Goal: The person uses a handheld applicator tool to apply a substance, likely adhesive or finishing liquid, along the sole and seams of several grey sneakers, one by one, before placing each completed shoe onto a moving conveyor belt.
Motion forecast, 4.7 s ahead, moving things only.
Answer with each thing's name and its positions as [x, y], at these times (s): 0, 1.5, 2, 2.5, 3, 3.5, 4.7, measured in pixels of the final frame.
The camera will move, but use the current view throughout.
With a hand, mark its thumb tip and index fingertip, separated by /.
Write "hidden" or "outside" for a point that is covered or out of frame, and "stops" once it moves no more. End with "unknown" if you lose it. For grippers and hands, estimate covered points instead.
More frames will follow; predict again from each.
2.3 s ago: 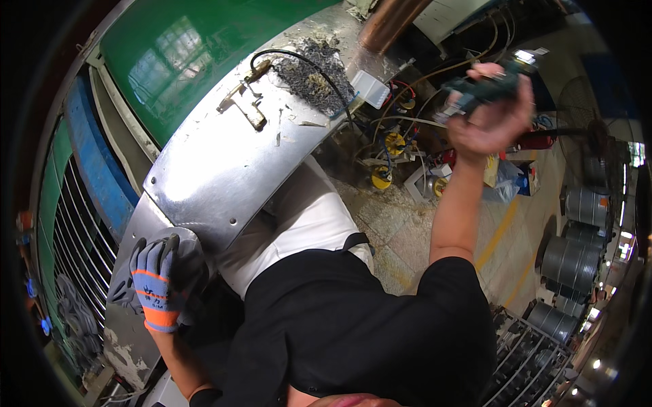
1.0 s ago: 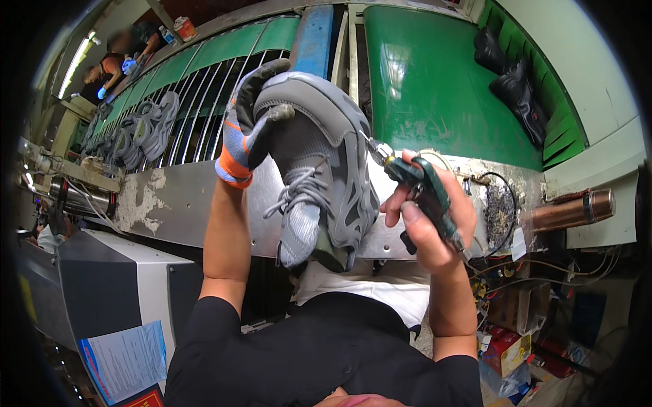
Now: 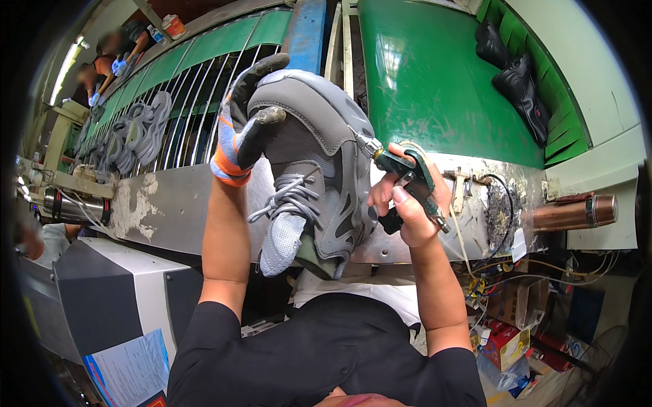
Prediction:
grey sneaker: [309, 171] [298, 171] [288, 172] [283, 171] [268, 185] [266, 184] [249, 208]
dark green applicator gun: [407, 178] [385, 237] [383, 240] [374, 242] [379, 238] [355, 220] [336, 231]
left hand: [279, 114]/[274, 58] [258, 115]/[261, 78] [243, 121]/[248, 89] [222, 147]/[225, 118] [207, 168]/[209, 142] [200, 169]/[203, 145] [188, 239]/[200, 227]
right hand: [394, 191]/[390, 145] [376, 249]/[374, 217] [373, 246]/[375, 215] [367, 249]/[367, 221] [369, 246]/[372, 215] [365, 226]/[351, 192] [329, 238]/[327, 211]

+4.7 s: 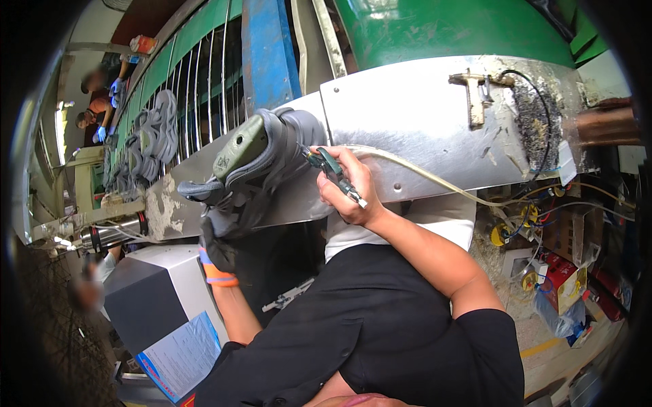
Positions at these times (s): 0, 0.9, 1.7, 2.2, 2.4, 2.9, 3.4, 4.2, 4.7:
grey sneaker: [255, 171] [280, 185] [281, 197] [285, 196] [280, 195] [283, 198] outside outside outside
dark green applicator gun: [332, 171] [339, 203] [391, 214] [390, 229] [383, 226] [487, 172] [477, 174] [484, 171] [474, 115]
left hand: [202, 219]/[213, 205] [278, 242]/[310, 234] [318, 215]/[377, 223] [326, 191]/[387, 203] [358, 198]/[391, 197] [244, 246]/[221, 205] outside [362, 213]/[389, 122] [338, 145]/[359, 52]
right hand: [324, 181]/[317, 151] [332, 210]/[320, 188] [384, 227]/[374, 206] [384, 239]/[382, 200] [385, 230]/[377, 196] [484, 174]/[489, 144] [458, 179]/[461, 148] [473, 176]/[475, 151] [465, 124]/[466, 102]

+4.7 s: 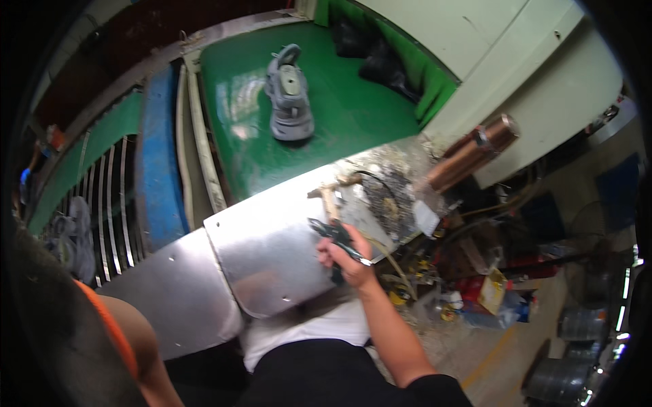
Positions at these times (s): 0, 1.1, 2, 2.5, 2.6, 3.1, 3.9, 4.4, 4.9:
grey sneaker: [74, 236] [74, 236] [74, 236] [74, 236] [74, 236] [74, 236] [87, 235] [160, 320] [165, 362]
dark green applicator gun: [338, 241] [399, 194] stops
brass applicator gun: hidden hidden hidden hidden hidden hidden [337, 279] [320, 289] [327, 294]
left hand: [252, 324]/[255, 277] [226, 268]/[222, 250] [252, 264]/[246, 245] [253, 264]/[245, 240] [256, 264]/[247, 239] [94, 197]/[76, 192] [75, 243]/[67, 244] [193, 371]/[179, 338] [183, 332]/[156, 315]
right hand: [332, 250]/[330, 229] [403, 222]/[404, 203] [480, 146]/[483, 138] [395, 157]/[397, 138] [382, 167]/[384, 146] [299, 227]/[299, 205] [326, 285]/[326, 265] [314, 298]/[314, 269] [322, 302]/[319, 272]

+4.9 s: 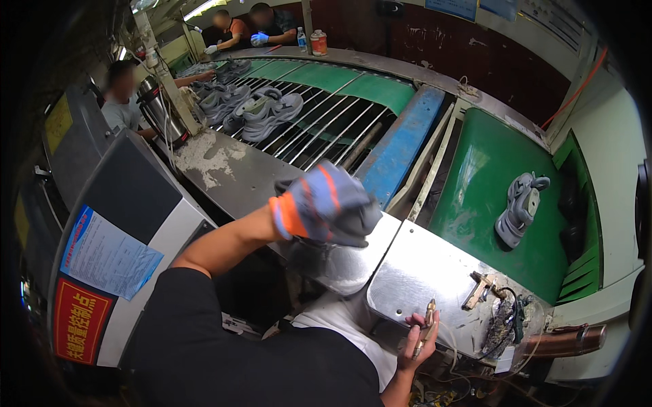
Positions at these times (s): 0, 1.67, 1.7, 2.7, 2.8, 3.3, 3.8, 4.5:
grey sneaker: [321, 226] [391, 215] [390, 214] [323, 228] [322, 230] [323, 244] [337, 239] [344, 239]
brass applicator gun: [425, 328] [415, 282] [412, 283] [387, 297] [385, 287] [369, 272] [368, 277] [366, 312]
left hand: [350, 233]/[365, 204] [396, 166]/[407, 141] [395, 164]/[406, 140] [269, 164]/[287, 169] [261, 181]/[274, 185] [263, 261]/[275, 269] [290, 275]/[305, 293] [308, 278]/[323, 292]
right hand: [417, 328]/[436, 311] [403, 285]/[417, 258] [401, 286]/[414, 261] [382, 298]/[388, 276] [378, 287]/[384, 267] [362, 268]/[368, 251] [361, 272]/[366, 257] [358, 311]/[364, 291]

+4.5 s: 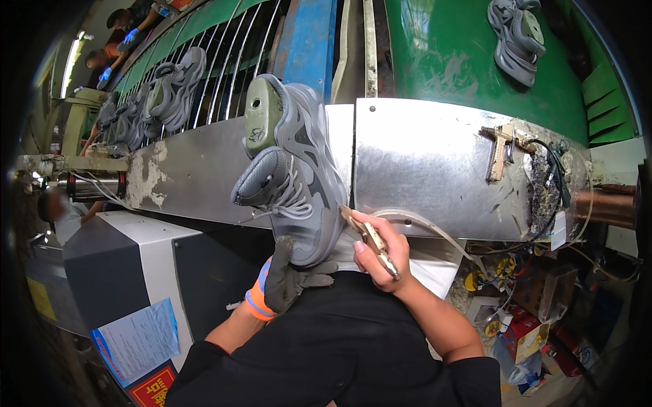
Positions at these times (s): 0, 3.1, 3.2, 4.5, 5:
grey sneaker: [292, 171] [493, 34] stops
grey sneaker: [175, 90] [201, 71] [192, 83] [285, 183] [259, 185]
brass applicator gun: [371, 240] hidden hidden [483, 227] [464, 211]
left hand: [283, 240]/[315, 236] [193, 64]/[188, 65] [196, 63]/[192, 61] [365, 197]/[379, 171] [241, 181]/[197, 76]
right hand: [361, 245]/[356, 215] [481, 173]/[488, 154] [471, 162]/[478, 144] [493, 197]/[502, 170] [456, 221]/[461, 183]

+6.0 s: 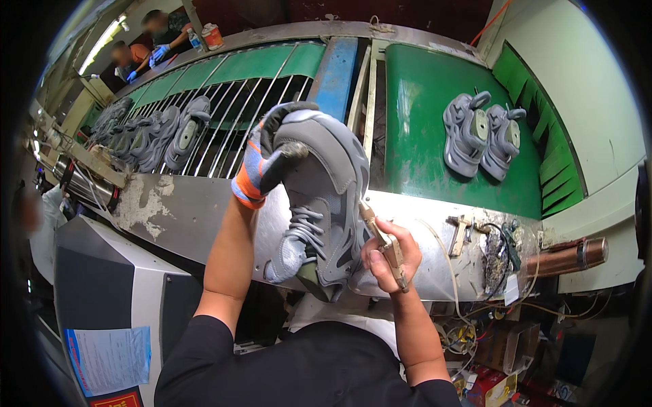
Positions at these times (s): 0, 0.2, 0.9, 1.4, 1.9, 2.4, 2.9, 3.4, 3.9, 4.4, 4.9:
grey sneaker: [321, 201] [316, 199] [272, 211] [255, 234] [274, 241] [277, 238] [280, 240] [287, 249] [291, 251] [304, 243] [280, 241]
brass applicator gun: [385, 246] [377, 258] [368, 272] [334, 257] [331, 262] [330, 277] [342, 301] [381, 293] [382, 302] [423, 280] [461, 273]
left hand: [303, 152]/[307, 108] [294, 141]/[302, 105] [207, 159]/[227, 151] [199, 260]/[217, 258] [240, 292]/[263, 302] [250, 292]/[277, 300] [267, 296]/[298, 303] [318, 284]/[354, 300] [341, 269]/[375, 279] [298, 310]/[317, 266] [234, 263]/[224, 231]
right hand: [373, 251]/[379, 218] [365, 264]/[369, 234] [359, 278]/[359, 252] [325, 258]/[327, 234] [319, 263]/[321, 240] [319, 279]/[319, 254] [333, 307]/[330, 280] [369, 301]/[362, 282] [369, 308]/[377, 280] [413, 287]/[419, 260] [453, 276]/[461, 256]

